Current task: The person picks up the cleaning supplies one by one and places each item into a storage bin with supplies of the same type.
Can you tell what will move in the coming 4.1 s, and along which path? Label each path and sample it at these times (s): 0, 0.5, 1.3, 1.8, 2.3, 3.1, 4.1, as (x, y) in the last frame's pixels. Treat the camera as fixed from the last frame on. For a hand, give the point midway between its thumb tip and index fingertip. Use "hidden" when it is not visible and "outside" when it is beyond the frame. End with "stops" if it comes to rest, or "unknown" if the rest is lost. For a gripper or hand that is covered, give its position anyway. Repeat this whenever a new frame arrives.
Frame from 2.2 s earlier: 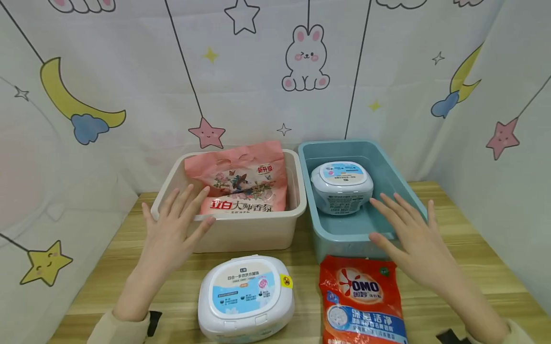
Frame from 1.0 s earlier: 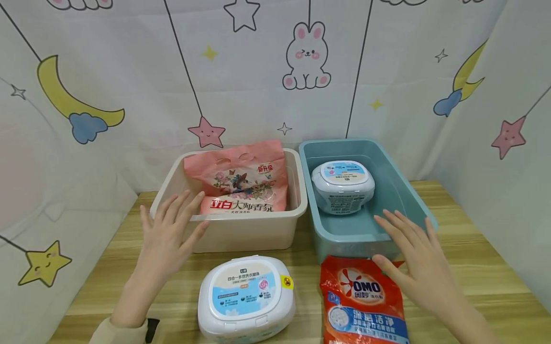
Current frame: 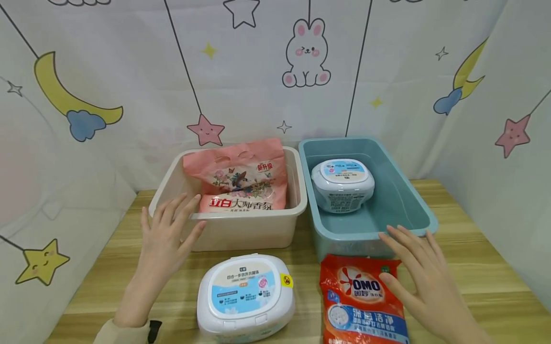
right hand: (371, 254) (374, 265) (374, 277) (370, 288) (365, 296) (361, 311) (357, 324)

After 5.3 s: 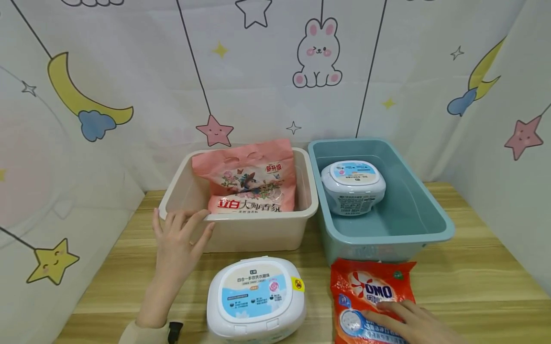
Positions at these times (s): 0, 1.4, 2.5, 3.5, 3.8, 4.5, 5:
red OMO detergent bag: (375, 310) (375, 309) (377, 313) (379, 316) (379, 316) (379, 319) (381, 321)
right hand: (365, 333) (365, 337) (365, 343) outside outside outside outside

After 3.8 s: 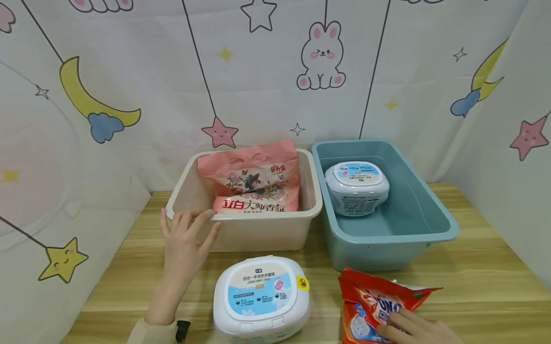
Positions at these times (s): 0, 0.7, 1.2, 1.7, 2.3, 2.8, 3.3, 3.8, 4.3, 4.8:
red OMO detergent bag: (383, 315) (383, 318) (385, 320) (389, 323) (391, 323) (395, 324) (396, 322) (397, 320) (395, 321) (391, 319)

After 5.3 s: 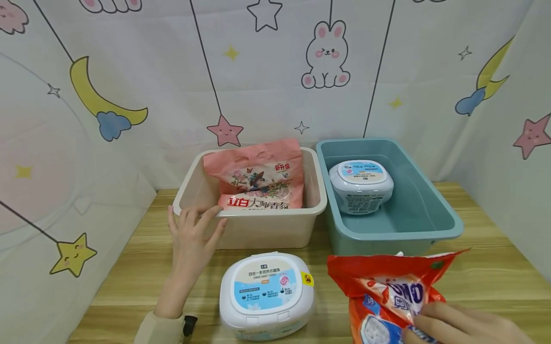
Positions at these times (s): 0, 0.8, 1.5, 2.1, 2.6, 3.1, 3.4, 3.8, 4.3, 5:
red OMO detergent bag: (397, 309) (387, 285) (371, 264) (357, 245) (347, 234) (337, 221) (333, 213) (329, 201) (324, 192) (321, 185)
right hand: outside (392, 334) (393, 317) (365, 277) (352, 262) (342, 243) (338, 234) (331, 222) (326, 208) (323, 199)

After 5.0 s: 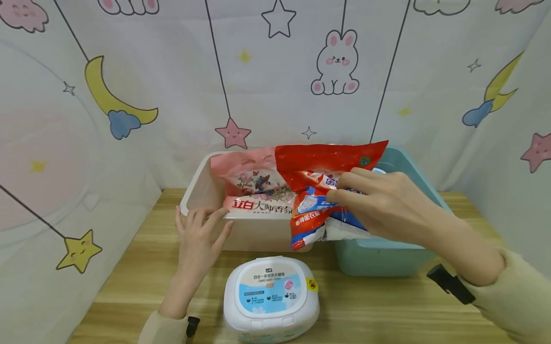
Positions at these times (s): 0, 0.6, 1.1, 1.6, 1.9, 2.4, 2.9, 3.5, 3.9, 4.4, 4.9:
red OMO detergent bag: (331, 190) (324, 183) (323, 175) (314, 168) (308, 168) (300, 166) (298, 168) (294, 173) (292, 177) (289, 182) (289, 186)
right hand: (332, 204) (324, 198) (318, 187) (309, 177) (302, 178) (293, 173) (290, 172) (285, 174) (282, 179) (279, 183) (279, 189)

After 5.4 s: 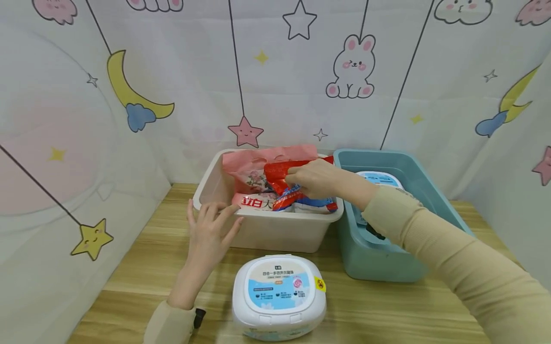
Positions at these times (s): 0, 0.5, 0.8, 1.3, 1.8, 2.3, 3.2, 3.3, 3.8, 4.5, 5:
right hand: (289, 192) (286, 198) (286, 202) (287, 205) (289, 206) (294, 206) (301, 206) (302, 207) (308, 210) (323, 211) (333, 212)

